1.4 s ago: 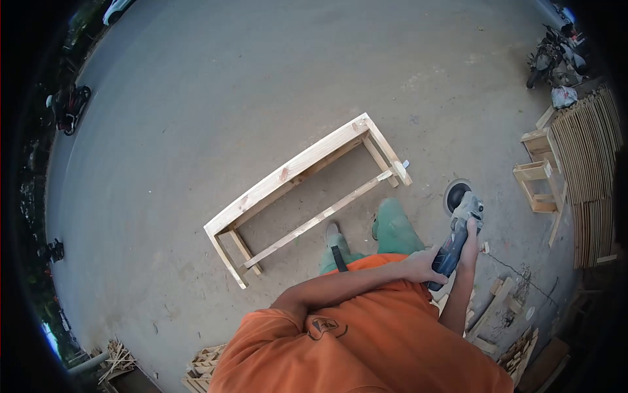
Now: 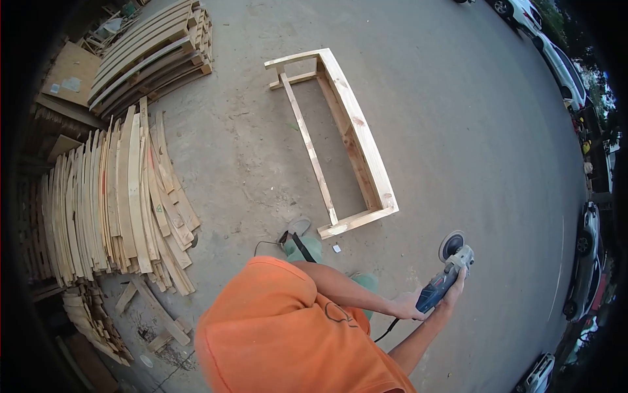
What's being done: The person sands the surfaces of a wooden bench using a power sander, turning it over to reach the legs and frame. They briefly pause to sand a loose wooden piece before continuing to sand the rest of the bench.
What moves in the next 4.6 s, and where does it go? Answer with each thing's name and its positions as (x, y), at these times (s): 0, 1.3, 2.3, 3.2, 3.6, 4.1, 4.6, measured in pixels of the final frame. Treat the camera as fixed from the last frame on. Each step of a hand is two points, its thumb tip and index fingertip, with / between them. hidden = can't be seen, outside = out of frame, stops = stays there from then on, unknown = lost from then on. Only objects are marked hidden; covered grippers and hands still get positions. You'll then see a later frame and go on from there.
blue and gray power sander: (447, 274) (394, 224) (361, 233) (339, 245) (342, 244) (351, 241) (350, 241)
left hand: (424, 319)/(423, 296) (409, 245)/(396, 243) (380, 254)/(367, 252) (359, 264)/(347, 262) (361, 266)/(349, 262) (371, 262)/(358, 258) (372, 261)/(359, 257)
right hand: (467, 267)/(451, 266) (392, 221)/(395, 219) (355, 234)/(364, 229) (331, 247)/(341, 240) (335, 245)/(343, 239) (343, 241)/(352, 236) (344, 241)/(352, 235)

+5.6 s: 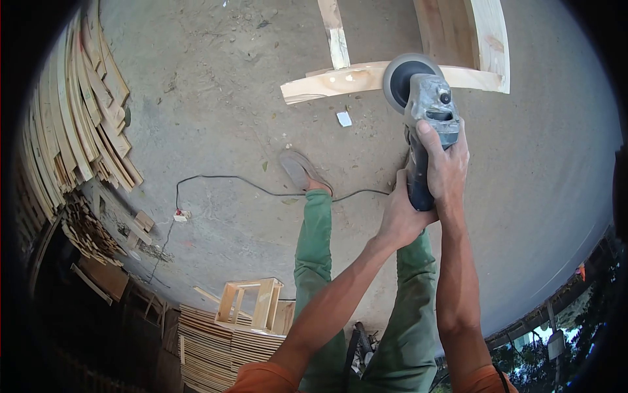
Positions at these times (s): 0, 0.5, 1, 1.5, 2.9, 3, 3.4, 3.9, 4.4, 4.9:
blue and gray power sander: (428, 126) (405, 126) (411, 124) (450, 126) (481, 115) (468, 115) (471, 112) (520, 108) (499, 114) (428, 109)
left hand: (442, 208)/(414, 175) (432, 207)/(402, 172) (437, 207)/(411, 172) (474, 204)/(444, 165) (498, 194)/(463, 157) (490, 195)/(455, 158) (491, 190)/(461, 160) (529, 180)/(504, 155) (513, 189)/(486, 163) (453, 193)/(421, 163)
right hand: (414, 122)/(434, 116) (385, 128)/(414, 115) (399, 129)/(422, 114) (448, 132)/(459, 118) (484, 117)/(483, 112) (470, 118)/(471, 111) (471, 115)/(475, 110) (529, 103)/(517, 105) (504, 114)/(499, 111) (419, 111)/(438, 101)

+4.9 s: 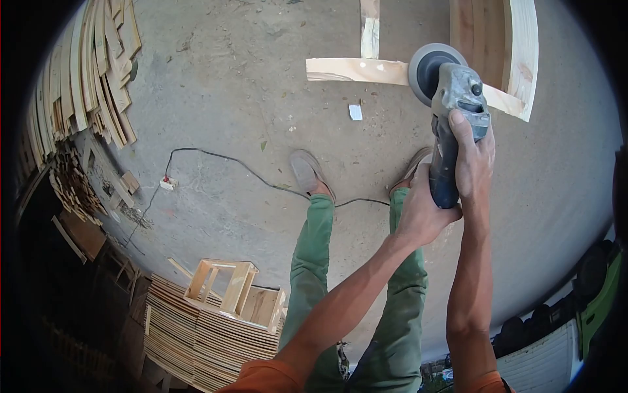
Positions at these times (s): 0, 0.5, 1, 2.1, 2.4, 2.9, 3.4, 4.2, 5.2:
blue and gray power sander: (454, 117) (397, 109) (326, 108) (427, 139) (418, 110) (411, 98) (405, 93) (401, 90) (428, 99)
left hand: (462, 207)/(434, 171) (415, 211)/(388, 173) (359, 201)/(336, 169) (424, 202)/(412, 172) (419, 167)/(408, 141) (419, 150)/(409, 125) (413, 148)/(404, 123) (411, 141)/(402, 117) (428, 156)/(420, 130)
right hand: (451, 115)/(464, 112) (377, 103)/(407, 100) (289, 108)/(342, 95) (431, 135)/(426, 132) (420, 106)/(425, 101) (409, 91)/(419, 85) (404, 88)/(414, 83) (396, 82)/(409, 76) (427, 98)/(433, 94)

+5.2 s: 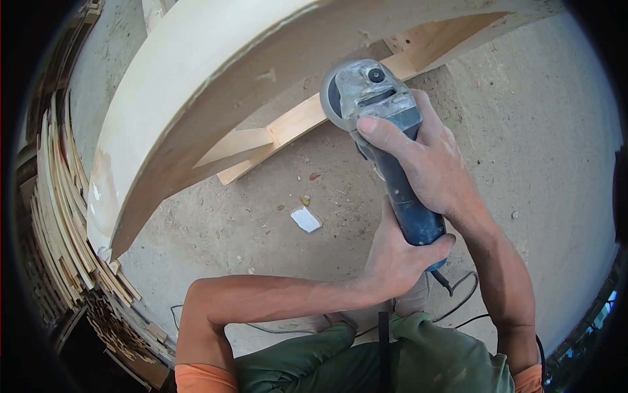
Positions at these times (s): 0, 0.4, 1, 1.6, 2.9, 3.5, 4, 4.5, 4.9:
blue and gray power sander: (385, 128) (401, 119) (358, 139) (358, 138) (326, 166) (323, 162) (320, 146) (338, 149) (396, 120)
left hand: (448, 240)/(412, 193) (461, 228)/(422, 181) (427, 241)/(389, 195) (424, 244)/(391, 196) (403, 262)/(368, 211) (401, 257)/(368, 209) (401, 247)/(369, 200) (413, 250)/(384, 202) (451, 228)/(431, 191)
right hand: (362, 129)/(391, 111) (380, 106)/(401, 102) (319, 129)/(363, 111) (319, 130)/(361, 113) (281, 172)/(331, 137) (277, 169)/(329, 132) (274, 153)/(330, 122) (306, 148)/(361, 113) (386, 102)/(414, 92)

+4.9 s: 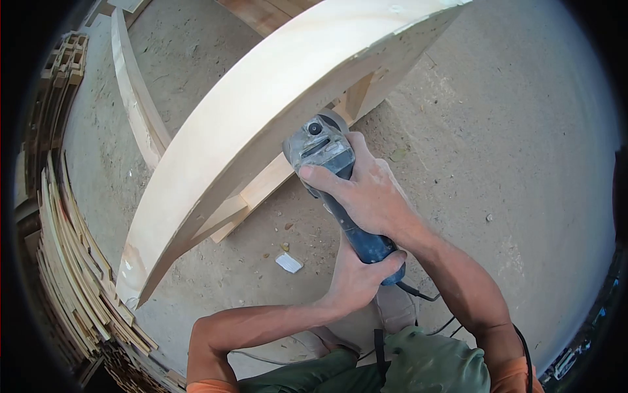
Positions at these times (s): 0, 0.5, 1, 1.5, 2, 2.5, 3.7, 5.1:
blue and gray power sander: (332, 175) (331, 160) (334, 180) (344, 164) (328, 178) (307, 196) (341, 168) (216, 277)
left hand: (400, 254)/(382, 224) (400, 240)/(383, 210) (408, 255)/(385, 222) (413, 238)/(386, 207) (398, 248)/(367, 217) (382, 266)/(357, 230) (410, 241)/(378, 212) (258, 330)/(251, 291)
right hand: (307, 172)/(348, 143) (305, 154)/(342, 135) (312, 176)/(348, 144) (313, 155)/(353, 137) (287, 173)/(329, 146) (278, 192)/(314, 160) (311, 161)/(346, 133) (190, 288)/(217, 256)

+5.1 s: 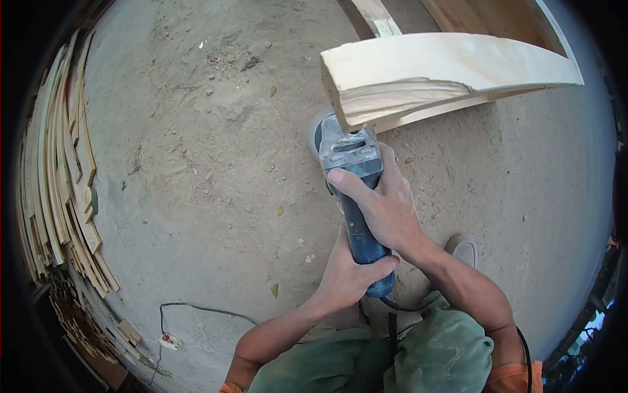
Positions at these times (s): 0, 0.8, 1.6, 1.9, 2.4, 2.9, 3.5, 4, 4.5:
blue and gray power sander: (353, 179) (359, 193) (343, 188) (332, 213) (359, 200) (375, 192) (360, 178) (440, 227) (447, 215)
left hand: (393, 261)/(370, 216) (399, 268)/(372, 219) (390, 266)/(370, 230) (381, 287)/(355, 242) (403, 272)/(377, 228) (413, 271)/(384, 228) (405, 253)/(380, 218) (446, 310)/(421, 269) (459, 298)/(439, 253)
right hand: (334, 175)/(361, 153) (339, 191)/(374, 159) (323, 190)/(351, 170) (309, 225)/(348, 174) (341, 205)/(367, 169) (364, 191)/(381, 171) (341, 177)/(370, 152) (444, 236)/(446, 204) (452, 218)/(445, 188)

